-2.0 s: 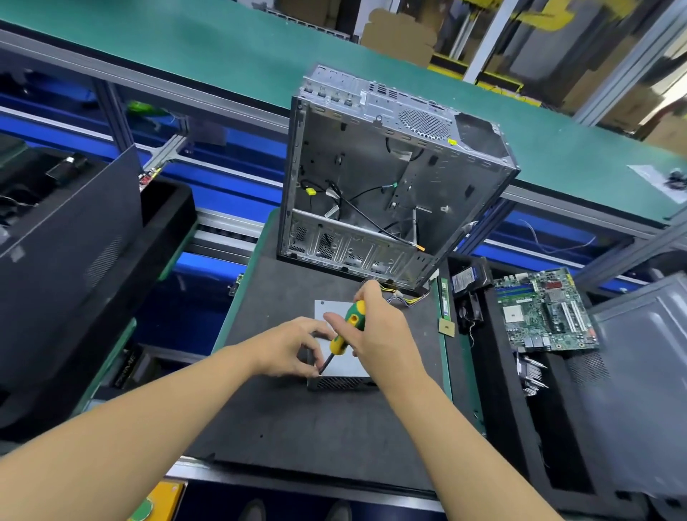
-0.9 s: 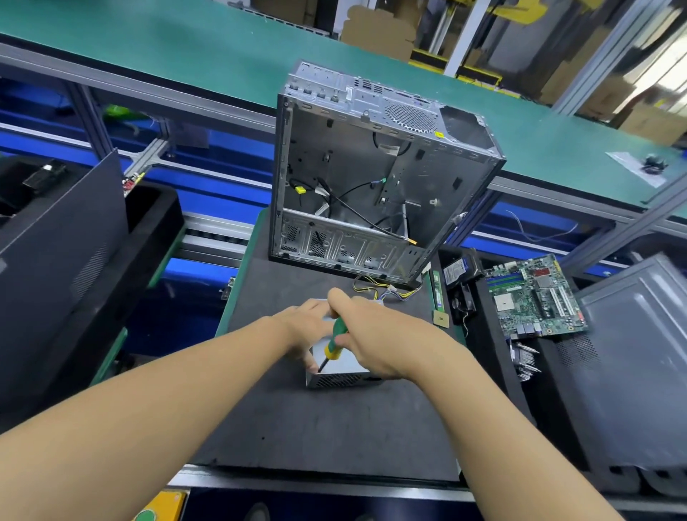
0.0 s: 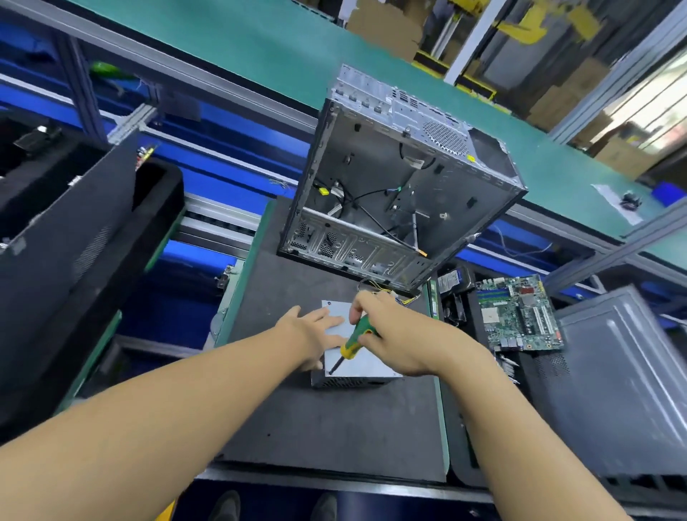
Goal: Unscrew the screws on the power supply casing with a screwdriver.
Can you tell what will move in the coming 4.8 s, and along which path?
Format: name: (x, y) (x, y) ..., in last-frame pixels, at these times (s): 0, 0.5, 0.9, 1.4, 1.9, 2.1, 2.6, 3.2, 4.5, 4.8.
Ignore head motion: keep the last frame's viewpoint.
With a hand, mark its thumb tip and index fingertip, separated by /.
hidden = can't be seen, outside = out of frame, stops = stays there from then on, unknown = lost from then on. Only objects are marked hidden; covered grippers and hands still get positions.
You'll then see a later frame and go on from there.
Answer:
green and yellow screwdriver: (352, 344) (346, 344) (354, 344) (365, 349) (371, 353) (376, 349) (396, 340) (393, 338) (390, 339) (389, 344)
left hand: (318, 363)/(342, 336) (293, 367)/(343, 337) (296, 367)/(345, 337) (328, 361)/(339, 326) (333, 379)/(344, 337) (328, 376)/(319, 344) (361, 365)/(351, 339) (353, 356)/(347, 327) (352, 359)/(359, 355) (351, 357)/(361, 355)
right hand: (363, 333)/(356, 325) (348, 326)/(351, 332) (362, 338)/(352, 325) (363, 336)/(362, 323) (366, 322)/(375, 314) (374, 324)/(379, 314) (384, 310)/(395, 305) (382, 307)/(388, 298) (392, 330)/(380, 317) (377, 317)/(380, 303)

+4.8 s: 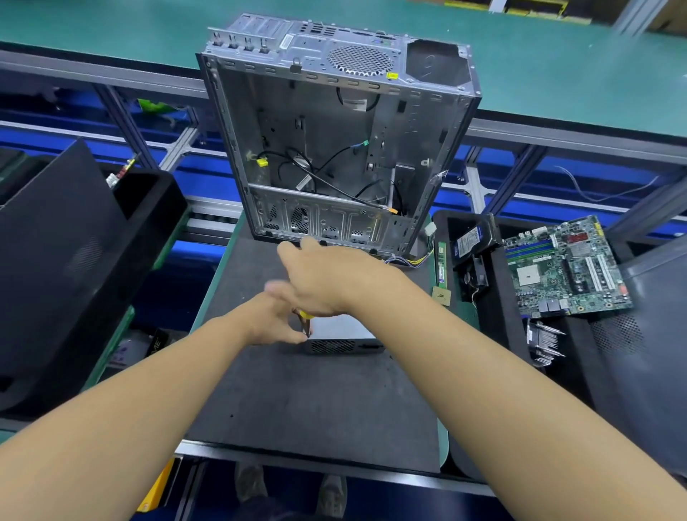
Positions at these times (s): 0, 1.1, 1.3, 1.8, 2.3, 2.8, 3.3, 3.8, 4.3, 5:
green and yellow screwdriver: (304, 315) (306, 317) (305, 317) (303, 316) (305, 314) (309, 313) (299, 313) (297, 291) (292, 295) (301, 322)
right hand: (278, 285)/(295, 270) (284, 289)/(298, 269) (291, 286)/(286, 268) (292, 279)/(290, 263) (278, 267)/(299, 258) (285, 286)/(306, 269) (286, 289)/(286, 272) (286, 298)/(285, 273) (291, 298)/(272, 280) (280, 286)/(292, 266)

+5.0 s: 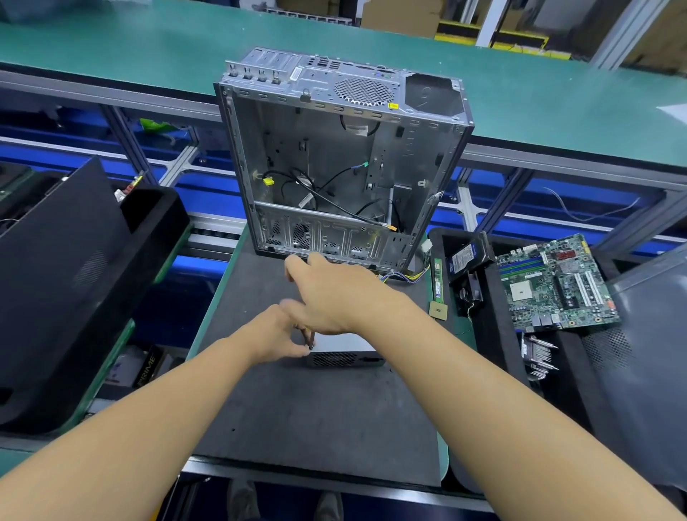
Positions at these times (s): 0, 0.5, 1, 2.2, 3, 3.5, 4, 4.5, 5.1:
green and yellow screwdriver: (307, 333) (305, 310) (304, 307) (328, 285) (545, 326) (604, 380) (518, 300) (375, 254) (367, 249)
grey metal power supply: (345, 339) (345, 339) (345, 339) (345, 339) (345, 339) (345, 339) (345, 339) (347, 318) (366, 345)
left hand: (305, 349)/(311, 344) (306, 349)/(308, 345) (305, 349)/(313, 345) (314, 336)/(314, 333) (477, 366)/(477, 368) (493, 368)/(491, 384) (431, 310)/(442, 309) (338, 316)/(309, 301) (355, 342)/(336, 287)
right hand: (288, 298)/(299, 279) (297, 312)/(294, 290) (298, 310)/(296, 291) (319, 280)/(317, 261) (536, 319)/(548, 316) (593, 372)/(604, 371) (508, 288)/(523, 279) (368, 234)/(376, 228) (359, 227)/(366, 225)

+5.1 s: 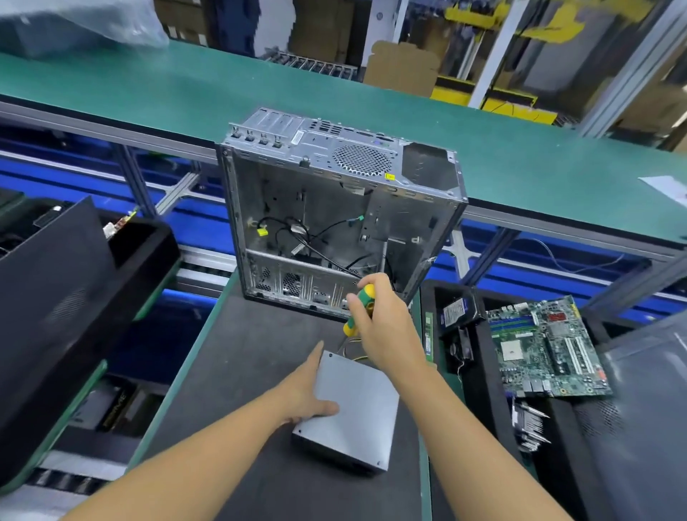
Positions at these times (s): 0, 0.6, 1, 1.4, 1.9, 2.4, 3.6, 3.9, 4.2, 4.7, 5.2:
green and yellow screwdriver: (356, 317) (349, 331) (342, 330) (337, 328) (331, 327) (324, 329) stops
left hand: (339, 408)/(323, 343) (339, 404)/(323, 369) (319, 371)/(322, 366) (322, 369)/(324, 365) (320, 366)/(321, 364) (322, 383)/(329, 362) (349, 391)/(323, 372) stops
right hand: (350, 294)/(357, 292) (345, 308)/(352, 307) (339, 310)/(345, 305) (336, 311)/(340, 305) (326, 312)/(333, 305) (314, 326)/(321, 316) (321, 317)/(338, 307) (315, 322)/(334, 313) (316, 327)/(327, 311) (318, 308)/(325, 320) (325, 318)/(320, 317)

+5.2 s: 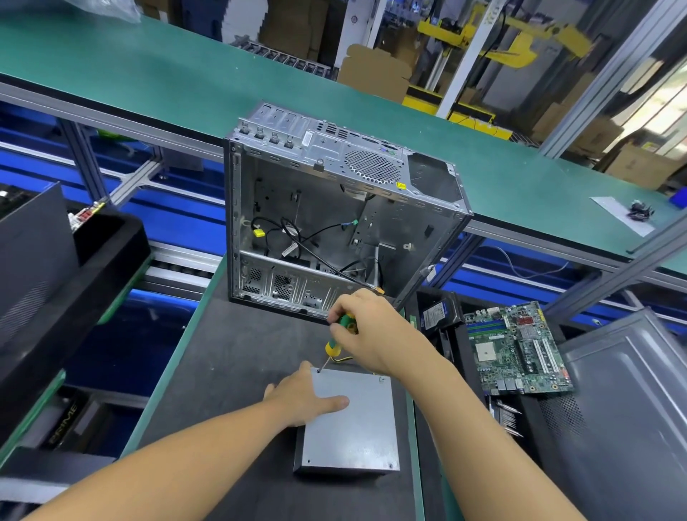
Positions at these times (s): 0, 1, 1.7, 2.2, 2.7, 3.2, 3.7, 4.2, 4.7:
right hand: (336, 325)/(329, 323) (331, 327)/(325, 327) (326, 326)/(332, 328) (352, 336)/(336, 322) (342, 328)/(343, 317) (341, 321)/(339, 310) (344, 315)/(344, 299) (339, 316)/(343, 309) (334, 312)/(345, 308)

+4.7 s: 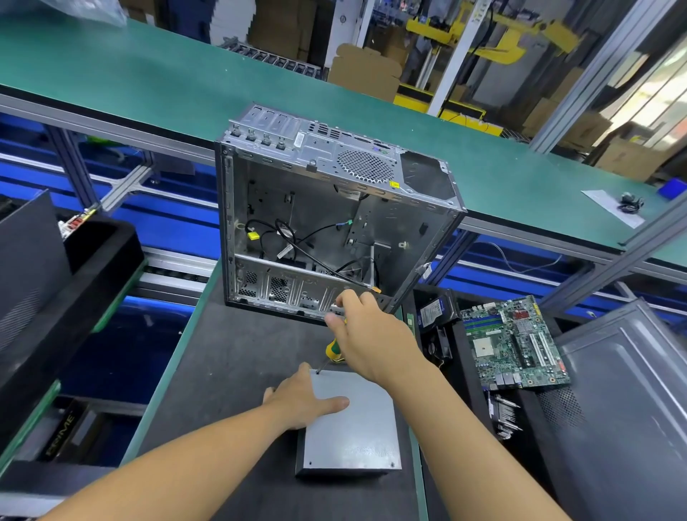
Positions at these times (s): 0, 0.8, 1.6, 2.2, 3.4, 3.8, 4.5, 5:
green and yellow screwdriver: (334, 349) (335, 351) (331, 339) (329, 336) (330, 351) (332, 342) (335, 353) (336, 353)
right hand: (331, 313)/(342, 308) (342, 315)/(342, 306) (332, 339)/(324, 311) (325, 333)/(324, 309) (323, 309)/(342, 301) (331, 334)/(334, 310) (338, 310)/(344, 309) (334, 307)/(351, 304)

